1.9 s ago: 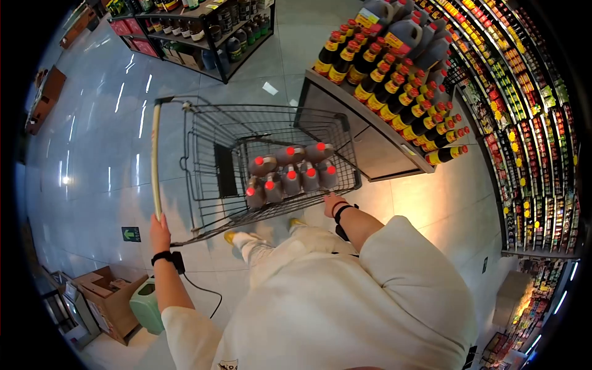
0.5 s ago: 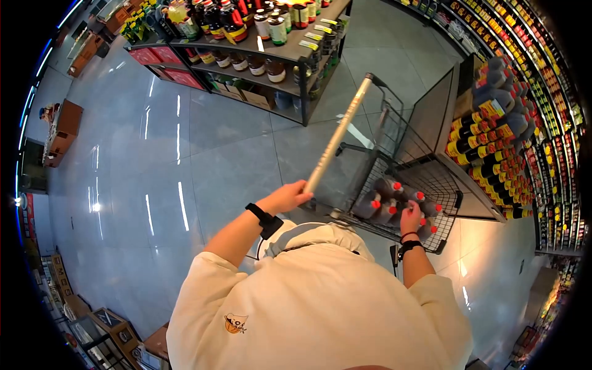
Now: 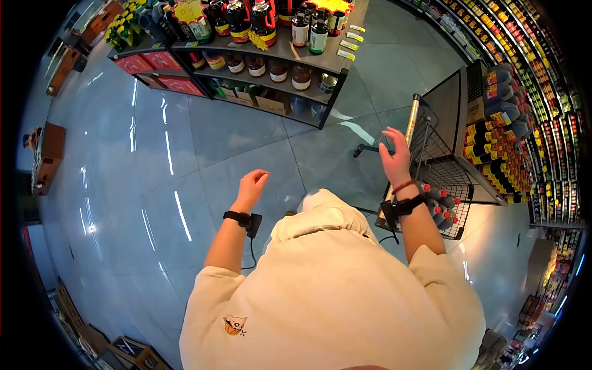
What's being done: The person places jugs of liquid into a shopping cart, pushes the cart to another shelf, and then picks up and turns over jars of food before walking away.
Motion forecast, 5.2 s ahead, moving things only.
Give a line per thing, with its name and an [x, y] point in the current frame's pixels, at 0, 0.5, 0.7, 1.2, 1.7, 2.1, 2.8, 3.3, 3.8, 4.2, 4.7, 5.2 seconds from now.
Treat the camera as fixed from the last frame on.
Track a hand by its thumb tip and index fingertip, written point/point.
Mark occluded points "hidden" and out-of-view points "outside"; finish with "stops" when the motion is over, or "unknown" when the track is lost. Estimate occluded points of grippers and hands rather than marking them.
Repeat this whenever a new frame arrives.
left hand: [267, 173]/[266, 174] [264, 69]/[262, 73] [281, 34]/[278, 37] [301, 28]/[296, 14] [304, 25]/[300, 16] [306, 16]/[306, 14] [307, 14]/[305, 21] [307, 24]/[303, 13] [305, 23]/[305, 10] [318, 19]/[322, 11] stops
right hand: [383, 143]/[386, 131] [349, 49]/[348, 48] [325, 30]/[332, 21] [312, 27]/[324, 19] [315, 29]/[328, 28] [328, 20]/[327, 26] [320, 19]/[319, 28] [314, 26]/[326, 19] [326, 29]/[339, 18] [407, 93]/[422, 92] [409, 109]/[409, 117] [398, 106]/[397, 113]

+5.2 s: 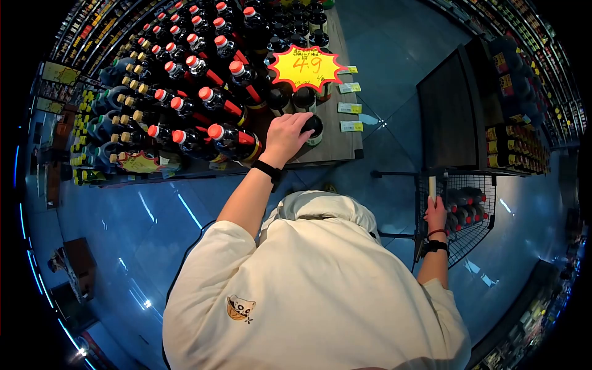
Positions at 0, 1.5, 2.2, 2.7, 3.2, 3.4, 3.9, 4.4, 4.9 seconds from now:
wire shopping cart: [459, 213] [440, 200] [433, 210] [418, 221] [407, 234] [403, 240] [400, 250] [404, 249] [404, 233]
yellow starburst 4.9 price sign: [306, 68] outside [296, 25] [301, 17] stops
left hand: [311, 130]/[312, 114] [307, 3]/outside [297, 38]/[295, 28] [285, 146]/[289, 122] [339, 212]/[351, 199] [328, 230]/[333, 215] [338, 228]/[356, 216] [328, 259]/[334, 252] [343, 278]/[340, 262]
right hand: [430, 195]/[429, 199] [381, 189]/[381, 192] [375, 190]/[373, 195] [352, 193]/[355, 203] [332, 232]/[341, 224] [341, 252]/[342, 249] [369, 326]/[372, 330] [385, 329]/[391, 332] [432, 310]/[439, 315]

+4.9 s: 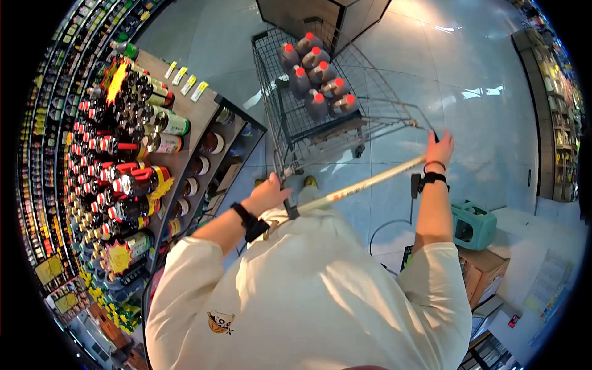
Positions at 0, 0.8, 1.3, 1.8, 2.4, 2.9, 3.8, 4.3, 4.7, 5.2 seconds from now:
wire shopping cart: [324, 106] [310, 88] [304, 83] [315, 79] [300, 80] stops
dark bottle with white and green label: [170, 123] [170, 123] [170, 123] [170, 123] [159, 126] [199, 83] [289, 103] [293, 110] [292, 99] hidden
left hand: [289, 188]/[275, 180] [311, 169]/[295, 163] [196, 164]/[197, 165] [134, 171]/[138, 169] [150, 140]/[135, 132] [199, 93]/[185, 70] [290, 99]/[298, 88] [292, 104]/[301, 101] [285, 85]/[290, 82] [139, 82]/[141, 83]
right hand: [430, 132]/[444, 129] [393, 104]/[402, 107] [366, 129]/[394, 125] [359, 118]/[376, 113] [160, 131]/[152, 114] [183, 86]/[192, 63] [296, 82]/[296, 90] [301, 100]/[301, 104] [298, 89]/[298, 94] [185, 77]/[185, 80]

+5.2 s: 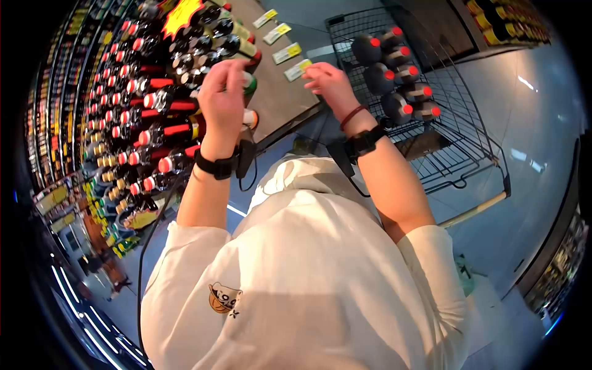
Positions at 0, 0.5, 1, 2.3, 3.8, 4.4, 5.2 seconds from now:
dark bottle with white and orange label: [249, 118] [238, 121] [362, 80] [372, 133] hidden hidden hidden
dark bottle with white and green label: [246, 83] [246, 83] [246, 83] hidden [259, 91] [388, 101] [366, 122]
left hand: [242, 64]/[243, 63] [217, 111]/[228, 108] [373, 88]/[372, 82] [406, 108]/[391, 109] [251, 89]/[251, 84] [399, 78]/[394, 84] [394, 112]/[380, 119]
right hand: [310, 69]/[305, 69] [227, 110]/[229, 107] [369, 85]/[368, 79] [383, 128]/[383, 132] [252, 90]/[249, 85] [397, 89]/[394, 87] [370, 112]/[373, 111]

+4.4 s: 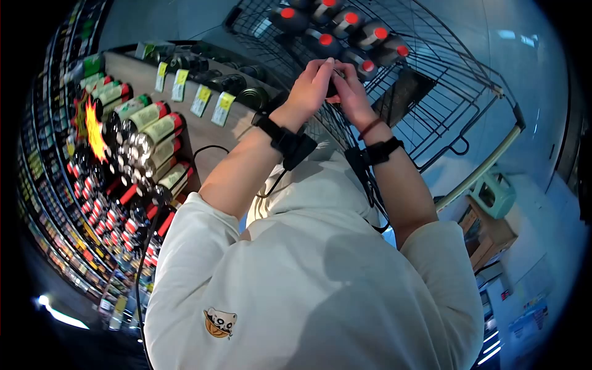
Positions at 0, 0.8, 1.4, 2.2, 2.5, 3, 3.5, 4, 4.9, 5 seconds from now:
dark bottle with white and green label: [335, 80] [334, 93] hidden hidden hidden hidden hidden hidden hidden hidden
dark bottle with cream and red label: [173, 181] [173, 181] [173, 181] [183, 182] [194, 175] [298, 73] [317, 75] hidden hidden hidden
left hand: [326, 59]/[328, 63] [354, 74]/[344, 88] [240, 95]/[230, 83] [165, 207]/[176, 195] [180, 193]/[185, 177] [316, 92]/[293, 73] [335, 61]/[324, 71] [336, 69]/[329, 80] [143, 181]/[150, 169] [143, 176]/[154, 159]
right hand: [332, 72]/[328, 68] [328, 87]/[332, 82] [294, 82]/[292, 75] [159, 200]/[163, 191] [189, 195]/[186, 183] [299, 93]/[297, 72] [312, 71]/[311, 67] [313, 77]/[312, 76] [137, 146]/[138, 129] [138, 150]/[137, 132]

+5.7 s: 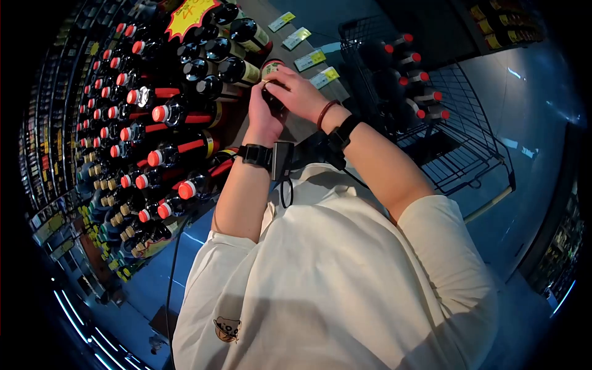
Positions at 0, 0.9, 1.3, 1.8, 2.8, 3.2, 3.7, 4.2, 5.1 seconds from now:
dark bottle with cream and red label: [274, 83] [403, 113] [402, 126] [394, 121] hidden hidden hidden hidden hidden
dark bottle with cream and red label: [239, 71] [239, 71] [239, 71] [239, 71] [241, 72] [262, 84] [344, 63] [385, 84] [375, 103]
left hand: [261, 79]/[276, 74] [424, 112]/[412, 108] [427, 117]/[418, 116] [416, 114]/[410, 116] [216, 78]/[213, 76] [231, 86]/[232, 84] [333, 79]/[320, 59] [405, 83]/[394, 80] [386, 69]/[380, 67]
right hand: [272, 84]/[268, 76] [415, 114]/[415, 109] [422, 117]/[417, 115] [402, 113]/[398, 110] [252, 55]/[250, 57] [251, 74]/[247, 75] [336, 99]/[336, 87] [399, 85]/[398, 80] [369, 87]/[366, 86]

